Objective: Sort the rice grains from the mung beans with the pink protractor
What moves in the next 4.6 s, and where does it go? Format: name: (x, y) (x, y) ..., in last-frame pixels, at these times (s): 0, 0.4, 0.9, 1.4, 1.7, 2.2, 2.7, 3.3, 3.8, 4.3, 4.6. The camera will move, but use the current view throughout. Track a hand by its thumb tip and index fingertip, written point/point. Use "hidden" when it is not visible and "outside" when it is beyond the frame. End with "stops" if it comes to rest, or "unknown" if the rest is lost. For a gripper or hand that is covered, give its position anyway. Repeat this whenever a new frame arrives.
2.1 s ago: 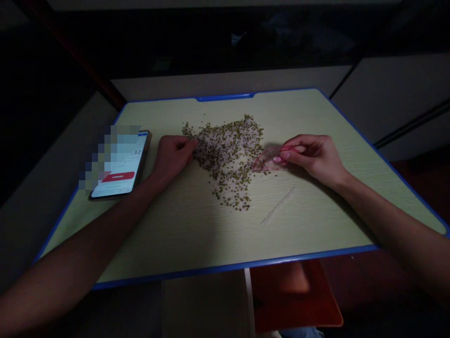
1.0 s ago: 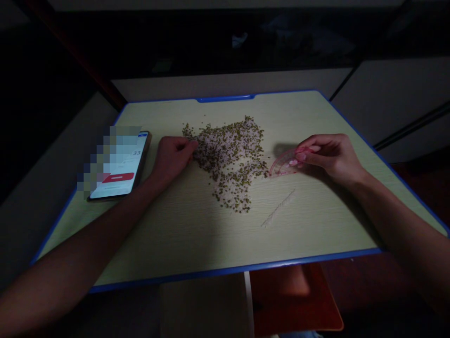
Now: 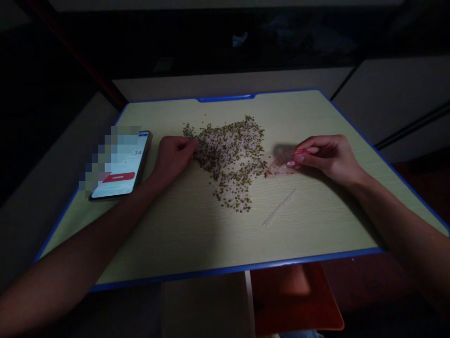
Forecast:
pink transparent protractor: (282, 163) (281, 164) (279, 164) (276, 172) (272, 170) (272, 164) (268, 163) (268, 164) (270, 167) (268, 164) (266, 163)
right hand: (292, 159)/(296, 157) (290, 160)/(294, 157) (287, 161)/(291, 159) (285, 167)/(288, 163) (281, 167)/(285, 165) (281, 162)/(286, 161) (278, 161)/(281, 159) (278, 162)/(282, 161) (278, 164)/(282, 163) (277, 162)/(280, 161) (276, 163)/(278, 161)

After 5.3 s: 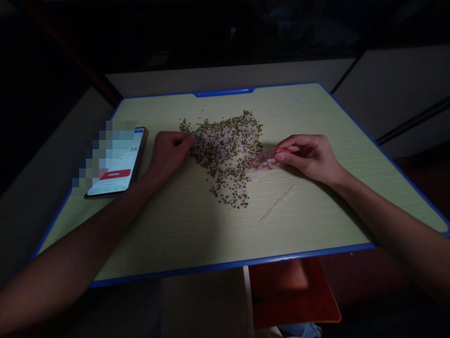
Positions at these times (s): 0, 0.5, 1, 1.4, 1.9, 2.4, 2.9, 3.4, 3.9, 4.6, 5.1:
pink transparent protractor: (263, 161) (265, 158) (263, 160) (266, 163) (266, 164) (268, 168) (267, 169) (267, 169) (266, 169) (265, 171) (267, 173)
right hand: (274, 159)/(276, 158) (275, 156)/(277, 156) (274, 157)/(275, 156) (275, 159)/(277, 158) (276, 159)/(278, 158) (277, 162)/(281, 159) (275, 164)/(278, 162) (275, 164)/(277, 162) (276, 166)/(277, 162) (277, 165)/(278, 163) (276, 169)/(278, 167)

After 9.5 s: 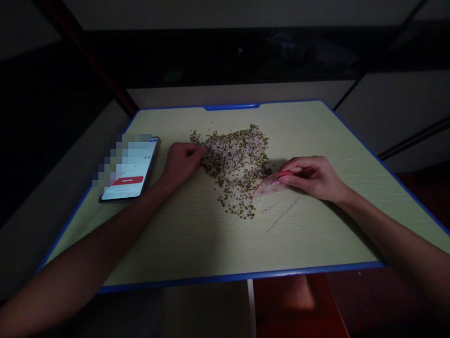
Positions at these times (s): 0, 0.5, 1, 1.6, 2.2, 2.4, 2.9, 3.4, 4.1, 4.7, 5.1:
pink transparent protractor: (271, 184) (272, 185) (271, 187) (269, 188) (272, 191) (270, 190) (272, 193) (275, 196) (274, 197) (276, 202) (275, 202)
right hand: (278, 182)/(279, 179) (280, 182)/(280, 179) (279, 184)/(279, 181) (278, 185)/(277, 182) (278, 187)/(277, 184) (279, 186)/(277, 183) (279, 188)/(279, 186) (280, 190)/(280, 188) (281, 192)/(281, 189) (283, 196)/(283, 193) (282, 197)/(282, 194)

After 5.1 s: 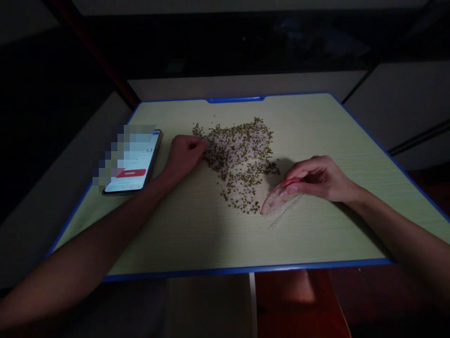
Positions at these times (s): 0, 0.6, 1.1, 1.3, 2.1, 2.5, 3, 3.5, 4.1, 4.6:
pink transparent protractor: (278, 197) (278, 197) (279, 191) (277, 190) (274, 191) (275, 193) (273, 184) (272, 181) (271, 177) (269, 178)
right hand: (286, 192)/(286, 189) (286, 192)/(286, 188) (286, 186)/(286, 185) (285, 185)/(285, 185) (284, 188)/(283, 185) (283, 189)/(283, 187) (282, 183)/(283, 180) (281, 179)/(284, 175) (282, 177)/(284, 173) (280, 178)/(279, 175)

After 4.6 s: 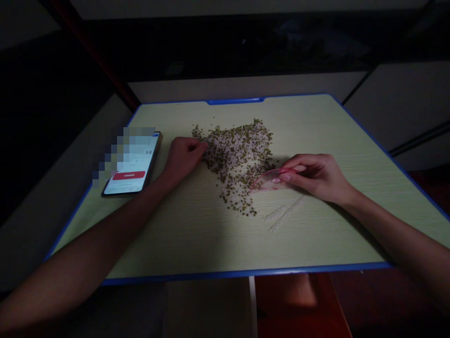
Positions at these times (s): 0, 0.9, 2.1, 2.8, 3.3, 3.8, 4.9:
pink transparent protractor: (269, 180) (270, 184) (275, 195) (275, 190) (274, 191) (270, 190) (271, 183)
right hand: (279, 180)/(279, 177) (279, 181)/(276, 179) (283, 189)/(283, 187) (283, 186)/(284, 184) (281, 185)/(282, 182) (281, 186)/(283, 184) (281, 179)/(282, 177)

